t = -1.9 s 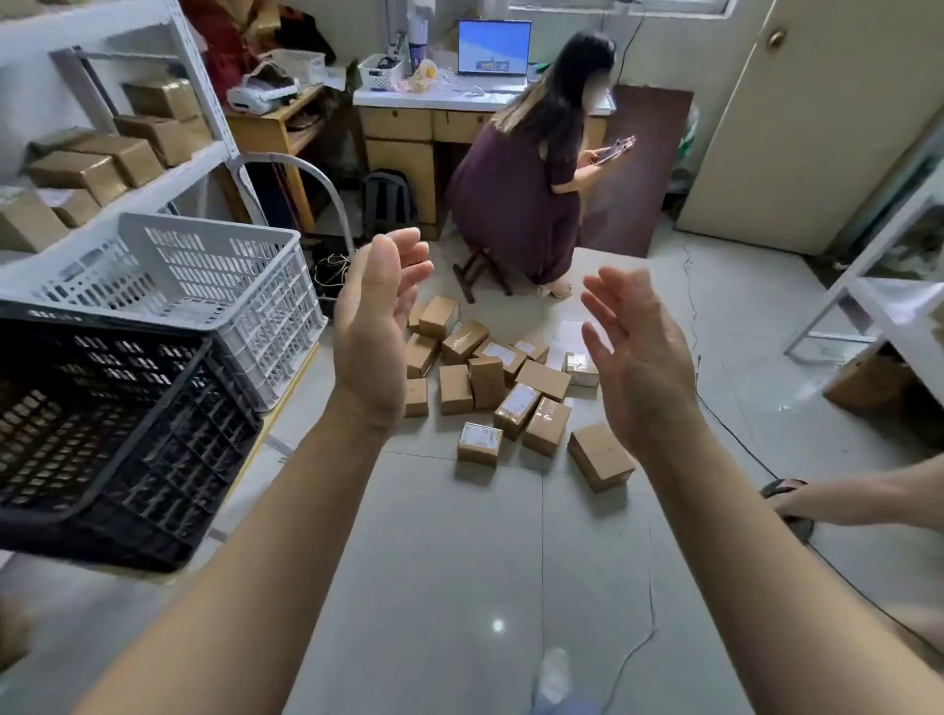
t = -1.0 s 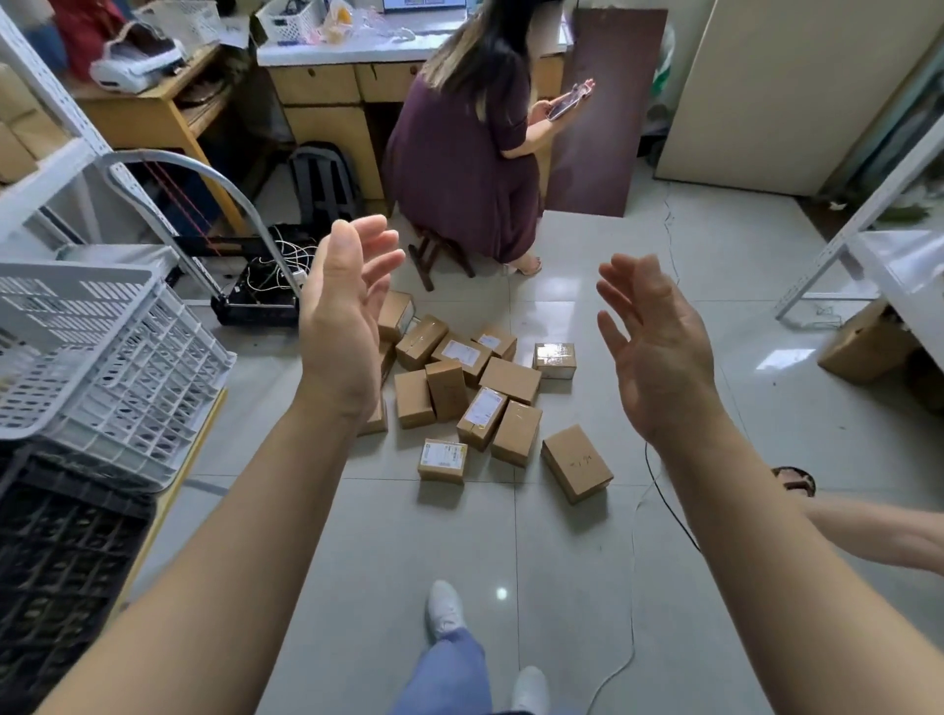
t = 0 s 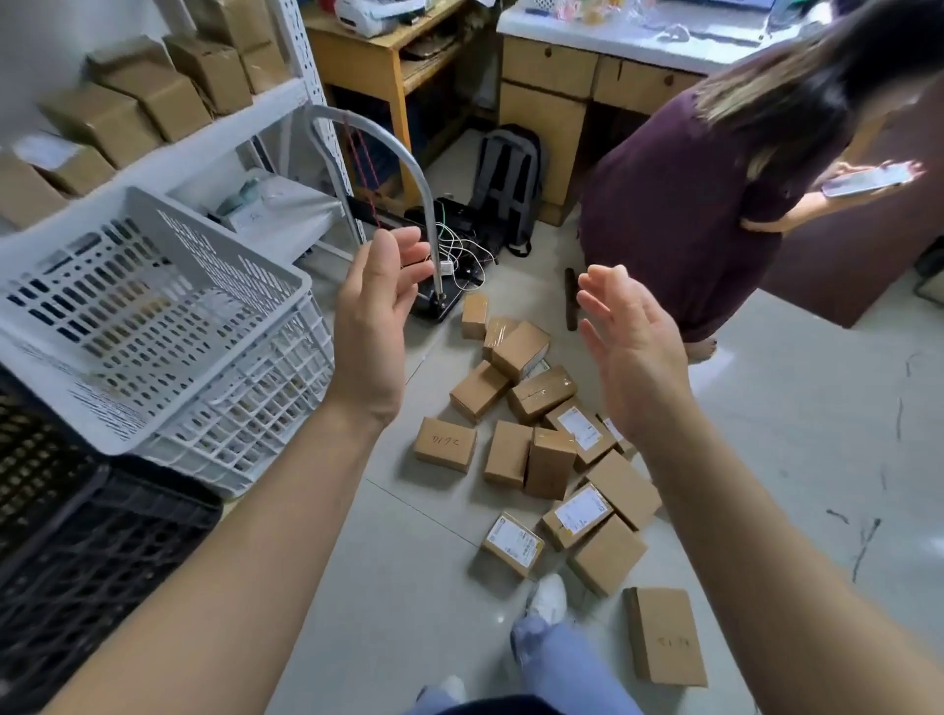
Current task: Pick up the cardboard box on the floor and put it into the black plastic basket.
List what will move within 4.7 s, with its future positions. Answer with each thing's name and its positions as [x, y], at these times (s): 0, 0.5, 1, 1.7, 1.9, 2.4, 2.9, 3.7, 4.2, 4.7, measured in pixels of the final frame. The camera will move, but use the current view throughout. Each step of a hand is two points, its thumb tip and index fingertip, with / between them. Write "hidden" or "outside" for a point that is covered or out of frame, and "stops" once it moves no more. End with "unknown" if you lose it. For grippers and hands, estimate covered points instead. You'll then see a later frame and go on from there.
cardboard box marked 2617: [550, 463] [550, 463] [550, 463] [550, 463] [552, 465] [554, 464] [591, 369] [359, 211] outside outside
left hand: [382, 236]/[427, 234] [549, 185]/[571, 195] [591, 254]/[602, 266] [561, 434]/[563, 423] [561, 448]/[560, 432] [570, 440]/[570, 428] [578, 323]/[572, 335] [251, 175]/[286, 197] outside outside
right hand: [609, 267]/[578, 271] [673, 225]/[650, 232] [646, 315]/[634, 323] [565, 471]/[555, 476] [564, 483]/[552, 495] [574, 477]/[561, 475] [621, 376]/[620, 386] [429, 165]/[430, 189] outside outside

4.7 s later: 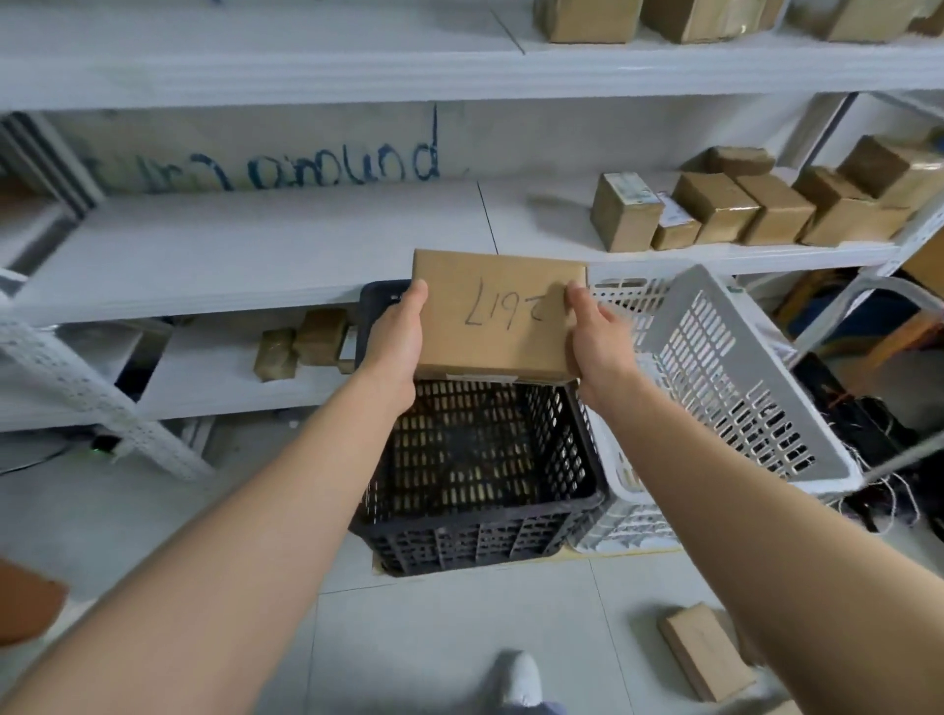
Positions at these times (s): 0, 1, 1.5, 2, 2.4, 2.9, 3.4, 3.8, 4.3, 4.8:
cardboard box marked 2617: [496, 317] [443, 316] [436, 348] [433, 357] [433, 365] [435, 367] [414, 355] [418, 338] [418, 338] hidden
left hand: [421, 280]/[429, 302] [404, 317]/[408, 332] [398, 350]/[399, 365] [397, 365]/[396, 378] unknown
right hand: [571, 285]/[556, 306] [490, 305]/[487, 326] [469, 340]/[476, 358] [463, 343]/[473, 363] [458, 346]/[470, 351] [461, 363]/[473, 379] [438, 352]/[443, 360] [455, 316]/[455, 326] [637, 253]/[617, 257] unknown

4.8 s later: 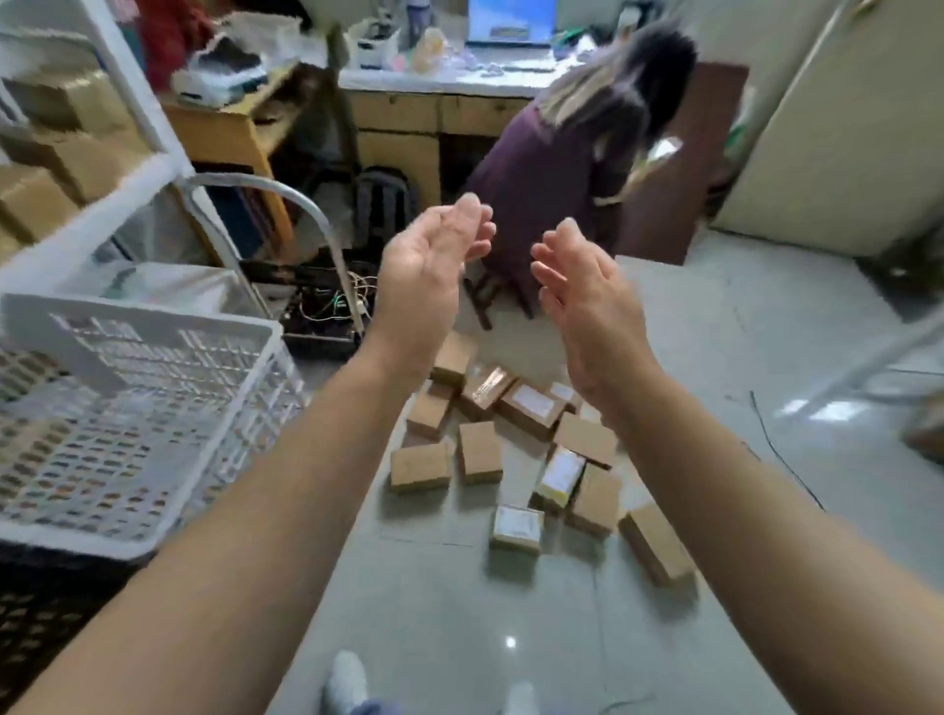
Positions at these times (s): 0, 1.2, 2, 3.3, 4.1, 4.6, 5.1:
cardboard box marked 2612: [658, 543] [658, 543] [666, 541] [762, 349] [657, 166] [519, 220] [240, 395]
left hand: [467, 198]/[496, 219] [824, 372]/[824, 388] [676, 507]/[658, 502] [745, 292]/[735, 309] [632, 97]/[610, 136] [497, 185]/[470, 226] [42, 498]/[113, 521]
right hand: [556, 221]/[530, 242] [885, 428]/[865, 437] [713, 552]/[700, 563] [856, 323]/[848, 352] [763, 99]/[741, 145] [600, 128]/[585, 169] [283, 261]/[308, 302]

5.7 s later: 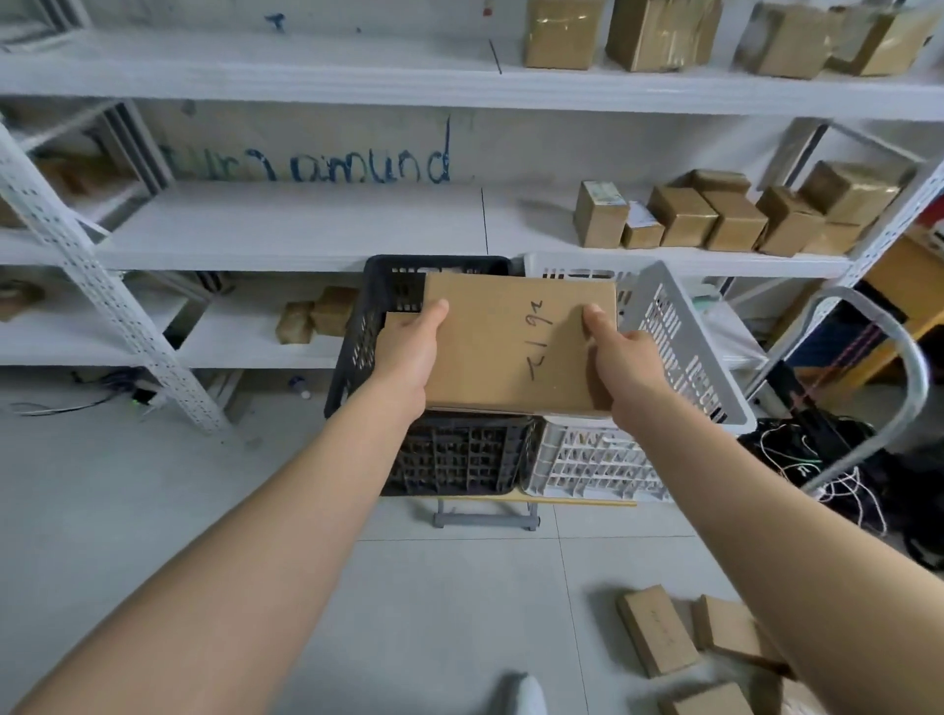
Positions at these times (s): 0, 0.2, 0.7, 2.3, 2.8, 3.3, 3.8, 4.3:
cardboard box marked 2612: [518, 343] [512, 315] [466, 284] [460, 349] stops
left hand: [443, 296]/[434, 316] [445, 269]/[437, 294] [406, 250]/[409, 276] [440, 357]/[428, 366] [443, 359]/[442, 362] [419, 276]/[422, 276] [394, 186]/[391, 193] [462, 153]/[474, 173]
right hand: [593, 303]/[594, 336] [579, 267]/[577, 302] [514, 233]/[524, 258] unknown

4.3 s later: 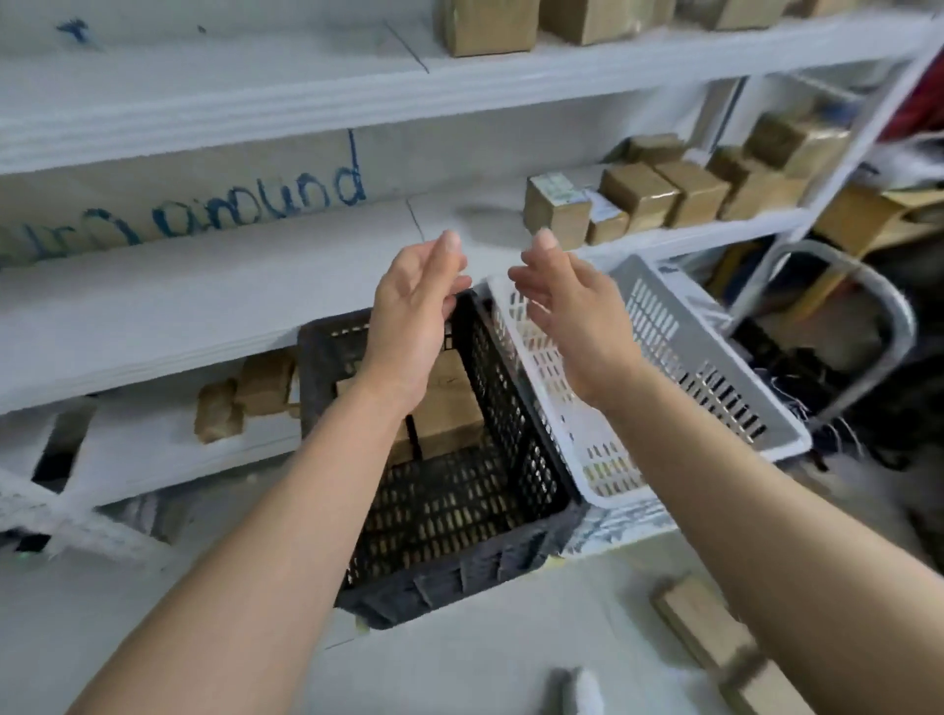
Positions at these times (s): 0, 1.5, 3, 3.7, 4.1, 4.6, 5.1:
left hand: [452, 231]/[460, 243] outside outside outside outside outside outside

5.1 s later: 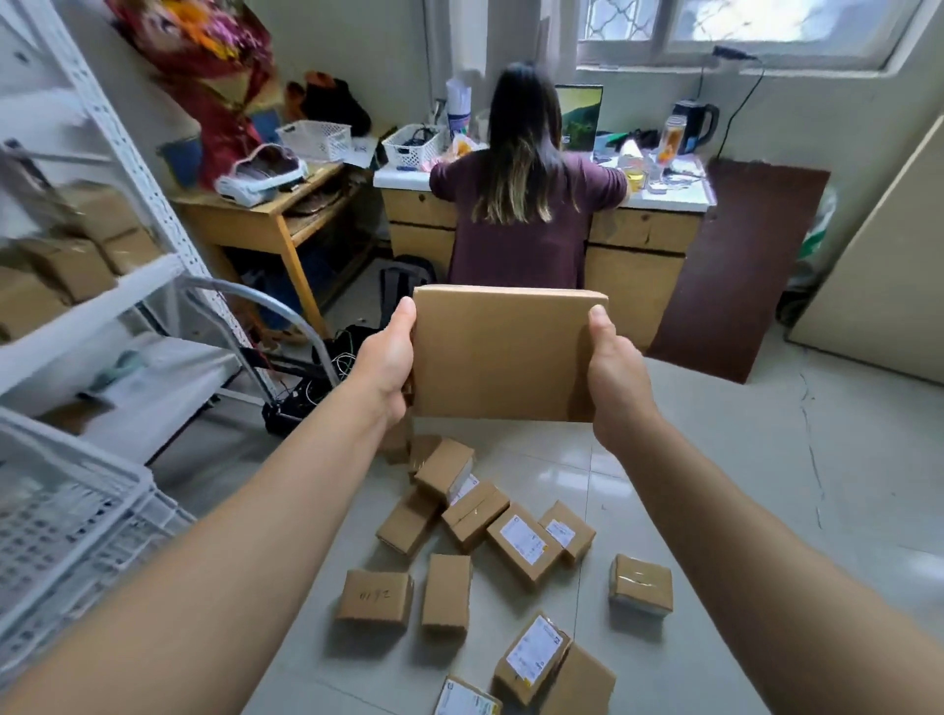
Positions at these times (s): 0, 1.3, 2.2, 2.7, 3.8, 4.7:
cardboard box with white shipping label: [506, 354] outside outside outside outside outside
left hand: [407, 298]/[434, 327] outside unknown
right hand: [601, 309]/[586, 333] outside/[70, 651] outside outside outside outside

